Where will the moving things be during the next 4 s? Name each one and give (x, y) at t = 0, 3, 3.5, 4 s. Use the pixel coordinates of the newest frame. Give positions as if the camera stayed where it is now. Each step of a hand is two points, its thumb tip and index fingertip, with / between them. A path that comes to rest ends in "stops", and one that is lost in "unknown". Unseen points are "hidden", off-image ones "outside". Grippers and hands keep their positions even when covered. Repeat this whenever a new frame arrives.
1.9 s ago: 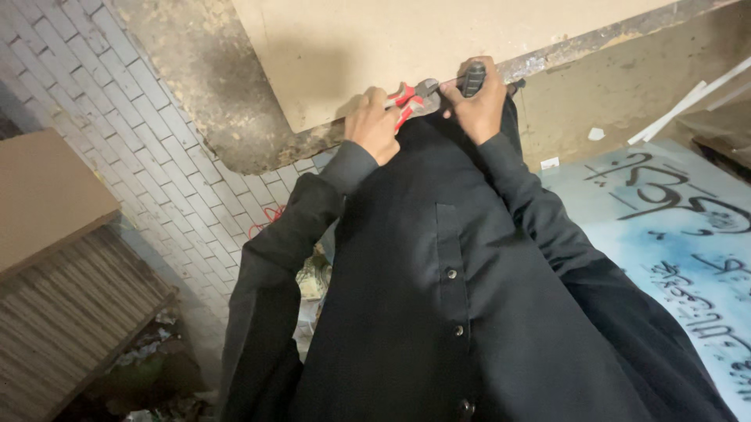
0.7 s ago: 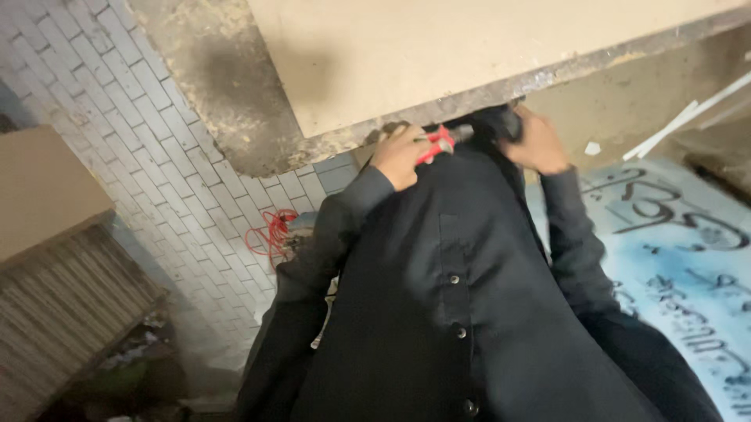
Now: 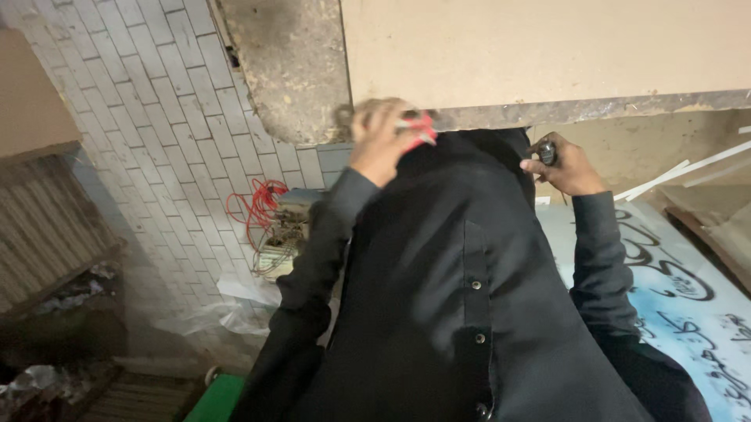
red-handled cutting pliers: (419, 127) (387, 33) (376, 34) hidden
black ribbed-handle screwdriver: (546, 152) (391, 60) stops
left hand: (392, 153)/(420, 134) (364, 52)/(372, 35) (364, 56)/(372, 38) unknown
right hand: (523, 164)/(536, 153) (390, 79)/(394, 38) (388, 78)/(392, 40) (383, 78)/(391, 40)

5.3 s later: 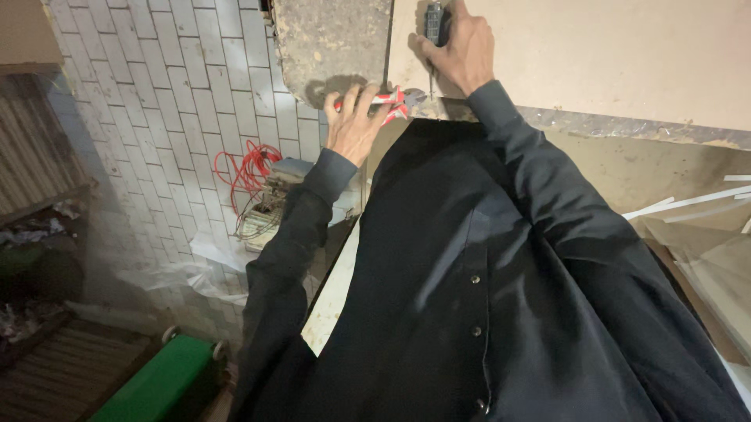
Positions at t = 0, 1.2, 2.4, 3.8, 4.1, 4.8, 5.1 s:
red-handled cutting pliers: (392, 103) (395, 87) (408, 107) (332, 145) (321, 120) (353, 69) (380, 16)
black ribbed-handle screwdriver: (434, 26) hidden (478, 18) (470, 27) (455, 30) (456, 34) (447, 35)
left hand: (375, 120)/(387, 102) (377, 106)/(388, 88) (390, 137)/(394, 117) (313, 152)/(325, 143) (296, 141)/(319, 126) (322, 95)/(339, 78) (354, 43)/(367, 11)
right hand: (418, 39)/(447, 15) (457, 15)/outside (468, 33)/outside (452, 54)/outside (448, 60)/(462, 13) (444, 64)/(459, 16) (439, 65)/(451, 21)

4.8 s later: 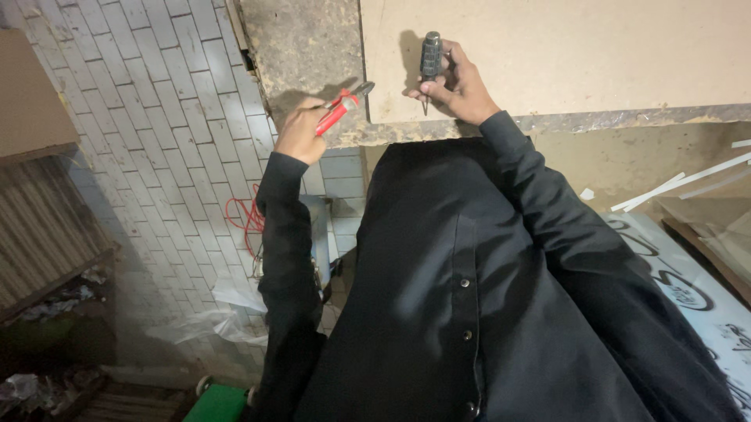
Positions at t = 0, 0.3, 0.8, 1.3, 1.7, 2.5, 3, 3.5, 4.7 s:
red-handled cutting pliers: (340, 107) (358, 57) (398, 41) (341, 33) (346, 34) hidden hidden (411, 54) (365, 67)
black ribbed-handle screwdriver: (431, 60) (422, 62) (420, 65) (422, 62) (424, 65) (424, 67) (421, 69) (417, 75) (415, 78)
left hand: (315, 134)/(329, 116) (337, 84)/(345, 54) (371, 47)/(374, 29) (339, 43)/(337, 33) (342, 45)/(342, 33) (375, 60)/(378, 50) (392, 63)/(398, 52) (391, 67)/(401, 55) (357, 90)/(351, 58)
right hand: (424, 88)/(430, 43) (420, 90)/(423, 49) (412, 93)/(418, 59) (420, 85)/(425, 62) (420, 89)/(425, 74) stops

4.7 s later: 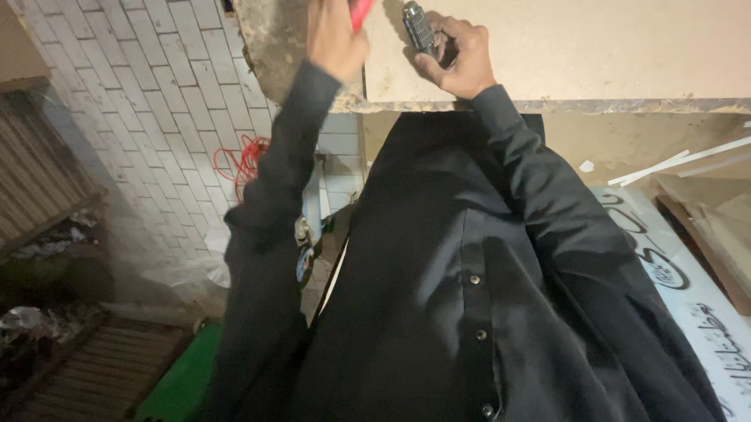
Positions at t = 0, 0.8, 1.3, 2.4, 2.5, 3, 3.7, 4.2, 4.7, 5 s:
red-handled cutting pliers: (360, 11) (389, 103) (382, 98) (392, 99) (394, 99) (379, 111) (396, 108) (391, 101) (398, 132) (385, 122)
left hand: (350, 40)/outside (377, 116)/(377, 97) (369, 111)/(376, 84) (378, 104)/(378, 78) (376, 105)/(377, 78) (367, 136)/(365, 130) (382, 141)/(382, 125) (381, 128)/(377, 124) (386, 153)/(390, 137) (378, 145)/(380, 131)
right hand: (422, 58)/(430, 27) (430, 52)/(443, 31) (425, 51)/(431, 24) (414, 59)/(425, 36) (413, 60)/(425, 38) (417, 64)/(424, 38) (425, 61)/(432, 37) (428, 59)/(437, 37) (432, 55)/(439, 30) (435, 51)/(444, 26)

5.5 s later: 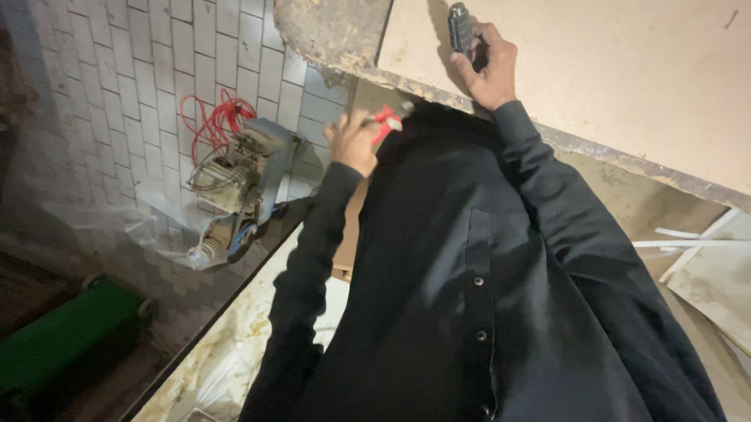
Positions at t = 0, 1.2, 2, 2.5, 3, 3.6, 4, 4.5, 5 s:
red-handled cutting pliers: (386, 122) (413, 113) (410, 105) (389, 105) (396, 105) (403, 101) (399, 104) (444, 140) (516, 148)
black ribbed-handle screwdriver: (460, 30) (456, 35) (455, 32) (459, 34) (455, 34) (453, 32) (453, 31) (498, 111) (639, 199)
left hand: (367, 146)/(378, 123) (408, 151)/(404, 127) (399, 133)/(408, 125) (374, 142)/(389, 109) (381, 142)/(393, 112) (388, 133)/(390, 113) (393, 140)/(405, 128) (414, 142)/(442, 133) (472, 157)/(508, 145)
right hand: (455, 55)/(470, 36) (451, 61)/(466, 39) (449, 61)/(463, 41) (443, 61)/(460, 31) (444, 60)/(461, 38) (444, 61)/(459, 37) (445, 60)/(461, 33) (468, 131)/(474, 97) (589, 191)/(596, 183)

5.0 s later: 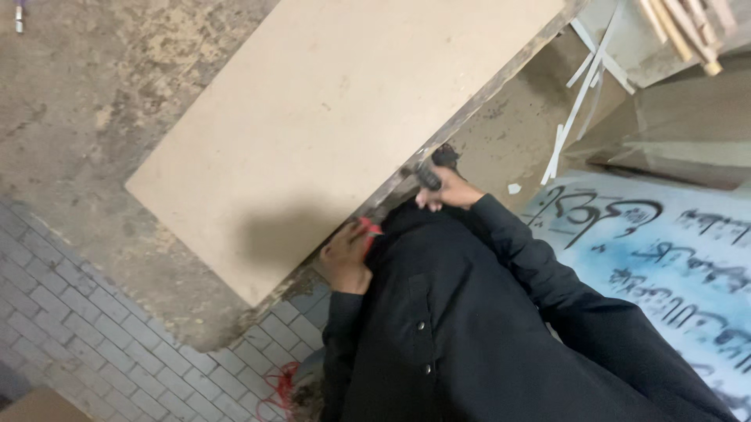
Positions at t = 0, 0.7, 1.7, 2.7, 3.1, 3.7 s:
red-handled cutting pliers: (367, 231) (494, 76) (423, 160) (358, 164) (336, 159) (314, 221)
black ribbed-handle screwdriver: (427, 177) outside hidden hidden outside outside
long thin wooden strip: hidden hidden hidden (431, 144) (433, 162) (409, 135)
left hand: (358, 266)/(360, 237) (505, 105)/(496, 86) (438, 189)/(421, 182) (382, 190)/(356, 174) (355, 182)/(337, 167) (338, 233)/(324, 232)
right hand: (422, 195)/(422, 185) outside (551, 19)/outside outside (617, 15)/outside outside

